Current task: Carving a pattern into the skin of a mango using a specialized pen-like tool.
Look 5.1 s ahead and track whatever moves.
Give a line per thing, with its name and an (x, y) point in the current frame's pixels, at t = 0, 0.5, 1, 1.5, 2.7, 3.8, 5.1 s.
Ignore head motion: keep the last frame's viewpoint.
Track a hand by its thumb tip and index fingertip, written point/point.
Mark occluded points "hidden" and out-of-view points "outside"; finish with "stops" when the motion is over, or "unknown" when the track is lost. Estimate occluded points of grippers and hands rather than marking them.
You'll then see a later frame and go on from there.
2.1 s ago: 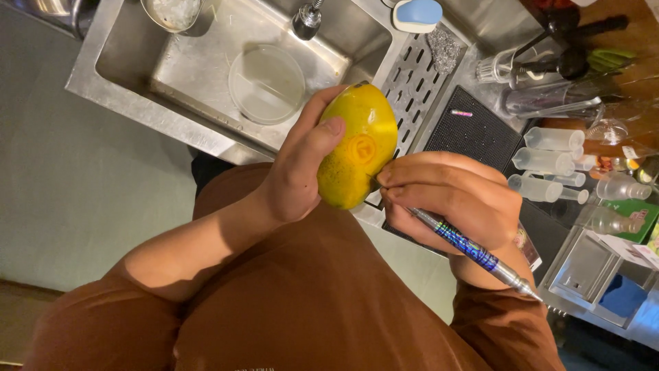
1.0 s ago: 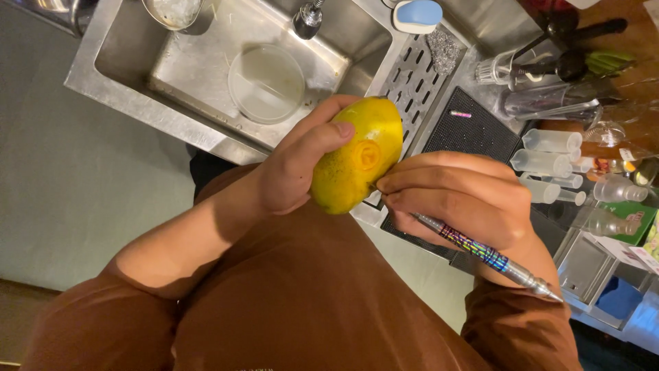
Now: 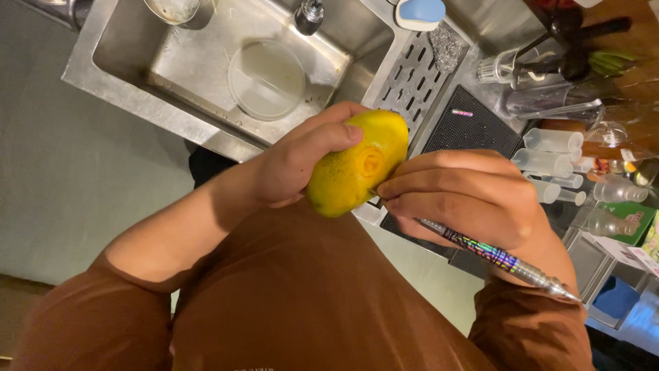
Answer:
yellow-green mango: (358, 164) (356, 169) (347, 150) (334, 128) (330, 128) (327, 126) (334, 136)
silver pen-like carving knife with iridescent grip: (481, 248) (488, 242) (473, 220) (465, 155) (407, 221) (413, 229) (430, 231)
left hand: (352, 129)/(384, 126) (350, 139)/(375, 128) (332, 189)/(367, 116) (294, 129)/(335, 119) (311, 150)/(315, 88) (309, 140)/(317, 86) (299, 124)/(328, 92)
right hand: (396, 223)/(394, 201) (384, 202)/(395, 202) (382, 182)/(391, 178) (421, 137)/(426, 134) (359, 169)/(377, 168) (356, 170)/(369, 166) (364, 176)/(376, 171)

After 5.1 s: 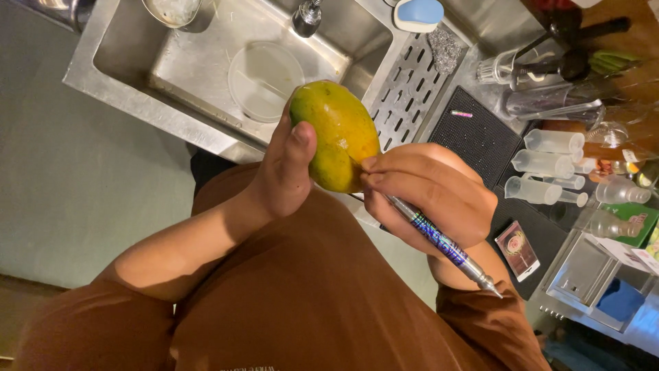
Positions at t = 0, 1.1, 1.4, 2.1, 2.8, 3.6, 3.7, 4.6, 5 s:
yellow-green mango: (336, 136) (338, 139) (330, 136) (338, 138) (335, 143) (345, 141) (349, 148) (359, 143) (349, 136)
silver pen-like carving knife with iridescent grip: (432, 234) (436, 230) (459, 213) (437, 222) (433, 194) (436, 214) (442, 207) (423, 234) (431, 238)
left hand: (300, 124)/(330, 91) (302, 115)/(350, 107) (294, 113)/(342, 100) (306, 121)/(346, 99) (303, 117)/(348, 109) (350, 189)/(333, 100) (355, 200)/(334, 112) (316, 136)/(356, 99) (325, 167)/(343, 112)
right hand: (366, 177)/(378, 172) (363, 178)/(376, 172) (385, 183)/(404, 185) (385, 179)/(400, 180) (376, 170)/(389, 167) (394, 184)/(410, 182) (405, 178)/(420, 175) (381, 186)/(399, 185) (391, 188)/(411, 190)

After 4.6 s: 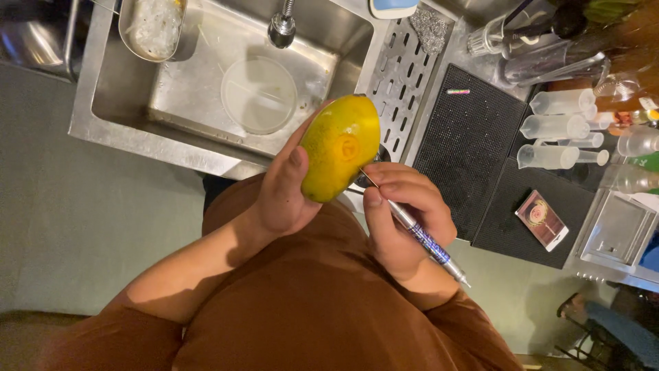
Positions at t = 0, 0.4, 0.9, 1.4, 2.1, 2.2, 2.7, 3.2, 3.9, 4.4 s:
yellow-green mango: (341, 147) (332, 142) (333, 141) (331, 139) (336, 141) (336, 142) (337, 149) (341, 157) (338, 168) (337, 178)
silver pen-like carving knife with iridescent grip: (417, 230) (425, 234) (416, 234) (400, 243) (411, 250) (414, 250) (422, 249) (431, 249) (447, 244) (453, 242)
left hand: (293, 150)/(335, 103) (309, 177)/(325, 118) (315, 182)/(323, 111) (307, 177)/(318, 110) (299, 170)/(342, 117) (300, 169)/(343, 116) (295, 168)/(351, 126) (292, 163)/(346, 123) (293, 149)/(354, 114) (301, 144)/(359, 131)
right hand: (370, 187)/(386, 184) (378, 188)/(398, 188) (367, 188)/(387, 190) (361, 186)/(382, 191) (365, 196)/(371, 188) (365, 195)/(372, 188) (364, 197)/(370, 191) (362, 202)/(365, 195) (375, 226)/(371, 202) (387, 233)/(372, 208)

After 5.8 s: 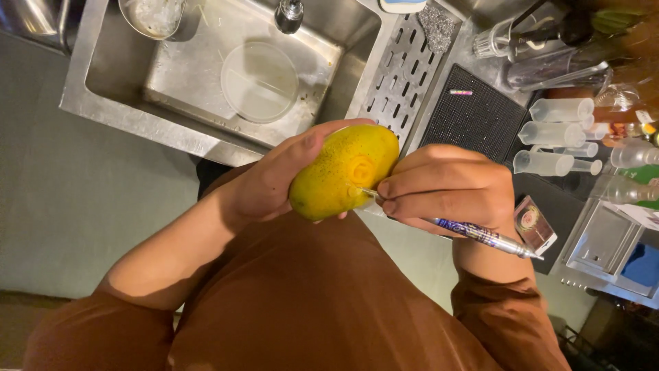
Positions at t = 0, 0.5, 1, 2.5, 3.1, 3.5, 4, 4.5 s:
yellow-green mango: (345, 170) (342, 150) (322, 117) (308, 97) (309, 109) (313, 110) (310, 101) (311, 104)
silver pen-like carving knife with iridescent grip: (453, 225) (455, 219) (409, 215) (379, 213) (408, 202) (408, 196) (371, 231) (381, 230)
left hand: (315, 131)/(370, 126) (302, 137)/(346, 95) (322, 162)/(295, 57) (296, 138)/(305, 38) (287, 133)/(319, 57) (290, 138)/(318, 55) (286, 137)/(309, 50) (291, 144)/(308, 51)
right hand: (377, 207)/(385, 201) (382, 207)/(401, 210) (359, 167)/(384, 168) (344, 155)/(356, 162) (375, 167)/(391, 166) (376, 170)/(390, 166) (327, 177)/(347, 177) (332, 173)/(351, 171)

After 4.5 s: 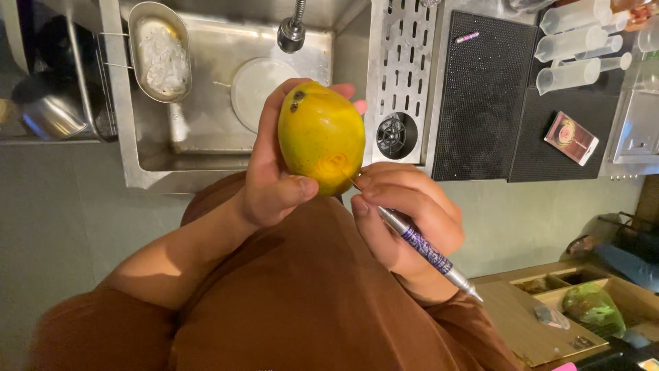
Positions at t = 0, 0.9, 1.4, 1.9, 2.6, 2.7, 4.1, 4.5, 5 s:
yellow-green mango: (321, 137) (327, 138) (330, 142) (332, 151) (334, 164) (334, 165) (337, 169) (336, 165) (334, 159)
silver pen-like carving knife with iridescent grip: (416, 240) (430, 245) (435, 243) (435, 242) (439, 247) (441, 249) (459, 199) (458, 199) (463, 194)
left hand: (312, 182)/(305, 85) (315, 180)/(317, 87) (313, 177)/(324, 86) (312, 174)/(331, 98) (323, 169)/(354, 120) (323, 168)/(355, 123) (327, 164)/(363, 132) (330, 165)/(356, 128) (324, 168)/(345, 112)
right hand: (357, 195)/(374, 192) (365, 201)/(371, 198) (369, 200)/(375, 198) (371, 207)/(375, 202) (394, 222)/(367, 202) (401, 227)/(367, 205) (372, 206)/(373, 192) (371, 200)/(370, 189) (379, 201)/(389, 193)

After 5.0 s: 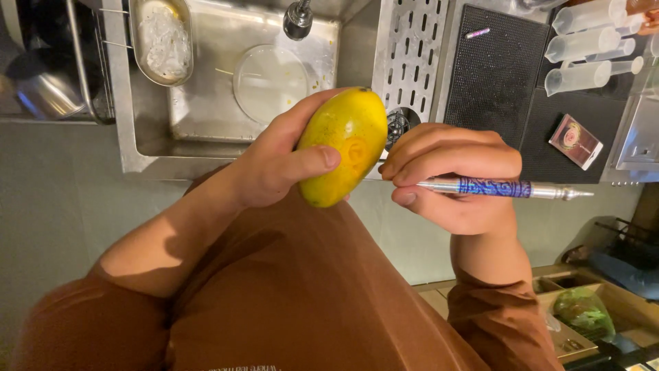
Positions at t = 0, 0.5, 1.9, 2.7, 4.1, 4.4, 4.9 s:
yellow-green mango: (343, 146) (341, 144) (338, 144) (338, 142) (336, 139) (335, 133) (315, 125)
silver pen-like carving knife with iridescent grip: (479, 187) (458, 197) (456, 194) (461, 191) (449, 184) (454, 182) (433, 213)
left hand: (333, 155)/(355, 98) (330, 159)/(353, 92) (330, 165)/(349, 91) (332, 165)/(347, 86) (328, 168)/(343, 81) (329, 169)/(334, 79) (338, 178)/(287, 81)
right hand: (390, 191)/(401, 183) (376, 187)/(391, 178) (373, 186)/(387, 178) (381, 188)/(394, 183) (375, 189)/(390, 180) (393, 196)/(399, 188) (400, 190)/(405, 179)

